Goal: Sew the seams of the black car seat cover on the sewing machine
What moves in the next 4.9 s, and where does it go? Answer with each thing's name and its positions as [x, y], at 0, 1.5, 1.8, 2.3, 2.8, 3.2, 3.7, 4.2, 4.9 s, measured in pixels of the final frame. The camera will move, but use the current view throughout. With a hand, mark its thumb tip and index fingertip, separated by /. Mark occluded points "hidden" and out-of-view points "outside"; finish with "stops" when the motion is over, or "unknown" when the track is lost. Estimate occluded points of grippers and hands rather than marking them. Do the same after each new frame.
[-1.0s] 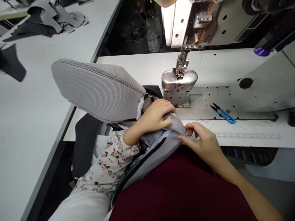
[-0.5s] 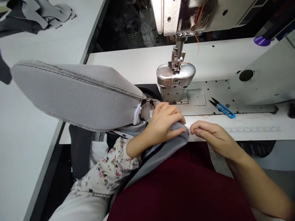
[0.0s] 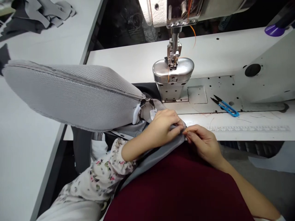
gray and black car seat cover: [121, 114] [120, 113] [117, 117] [113, 118] [111, 118] [112, 118] [111, 116] [108, 119] [111, 118]
blue thread snips: [226, 107] [226, 107] [226, 107] [226, 107] [226, 107] [226, 107] [226, 107] [223, 104] [182, 134]
left hand: [182, 127]/[181, 129] [180, 122]/[177, 125] [179, 125]/[175, 128] [178, 123]/[175, 128] [175, 122]/[173, 127] [180, 126]/[174, 130] [180, 129]/[176, 127] [169, 121]/[166, 124] [173, 122]/[164, 125]
right hand: [189, 132]/[185, 134] [191, 126]/[188, 129] [185, 134]/[184, 138] [183, 131]/[181, 132] [183, 128]/[180, 128] [183, 122]/[179, 123] [175, 115]/[173, 118] [223, 104]/[226, 97] [181, 131]/[180, 135]

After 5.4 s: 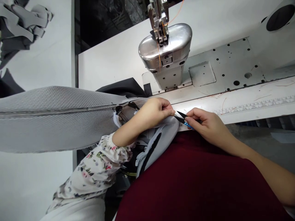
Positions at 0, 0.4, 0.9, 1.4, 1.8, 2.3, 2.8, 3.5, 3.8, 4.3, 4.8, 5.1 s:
gray and black car seat cover: [108, 123] [109, 123] [109, 122] [109, 122] [110, 123] [110, 123] [111, 123] [111, 123] [112, 124] [114, 122] [117, 122] [117, 122]
blue thread snips: [187, 123] [186, 122] [188, 123] [194, 119] [210, 93] [213, 88] stops
left hand: [177, 113]/[168, 117] [178, 112]/[167, 116] [178, 112]/[167, 116] [176, 112]/[167, 116] [176, 112]/[168, 116] [173, 112]/[169, 116] [170, 113]/[170, 114] [169, 116]/[173, 118] [170, 117]/[172, 118] [173, 116]/[177, 114] [178, 116]/[176, 116] [174, 113]/[176, 115]
right hand: [186, 120]/[187, 123] [185, 118]/[186, 121] [185, 120]/[186, 122] [189, 111]/[190, 116] [189, 109]/[197, 94] [179, 114]/[180, 118] [182, 118]/[182, 122] [184, 122]/[184, 125] [183, 121]/[185, 124] [185, 105]/[185, 100] [184, 107]/[184, 101] [185, 110]/[180, 106]

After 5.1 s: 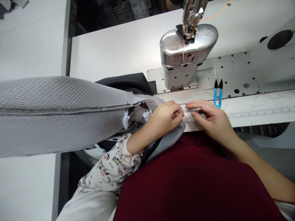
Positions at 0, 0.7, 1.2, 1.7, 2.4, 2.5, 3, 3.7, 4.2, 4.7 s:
gray and black car seat cover: [118, 122] [118, 122] [118, 124] [118, 123] [116, 123] [111, 123] [118, 132] [126, 134] [103, 158] hidden
blue thread snips: [218, 94] [218, 94] [218, 94] [222, 90] [189, 114] [188, 115] [183, 119] [180, 113] [226, 93] [241, 89]
left hand: [180, 116]/[182, 118] [184, 111]/[184, 115] [180, 117]/[180, 123] [183, 104]/[181, 108] [188, 107]/[186, 112] [189, 108]/[189, 113] [100, 169]/[113, 165] [105, 145]/[89, 138] [16, 178]/[29, 169] unknown
right hand: [192, 114]/[187, 109] [185, 118]/[180, 116] [187, 118]/[186, 123] [218, 92]/[224, 80] [185, 117]/[182, 115] [184, 111]/[186, 116] [173, 121]/[176, 123] [171, 118]/[173, 117] [224, 96]/[221, 87] [237, 93]/[244, 84]

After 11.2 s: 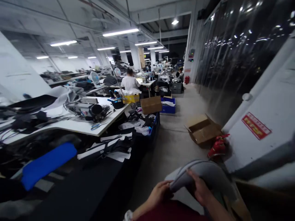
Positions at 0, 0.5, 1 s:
gray and black fabric panels: [205, 177] [178, 111] [181, 100]
left hand: [171, 186]/[176, 184] [169, 111]/[167, 111] [171, 96]/[170, 94]
right hand: [190, 170]/[183, 175] [180, 122]/[178, 121] [186, 108]/[184, 106]

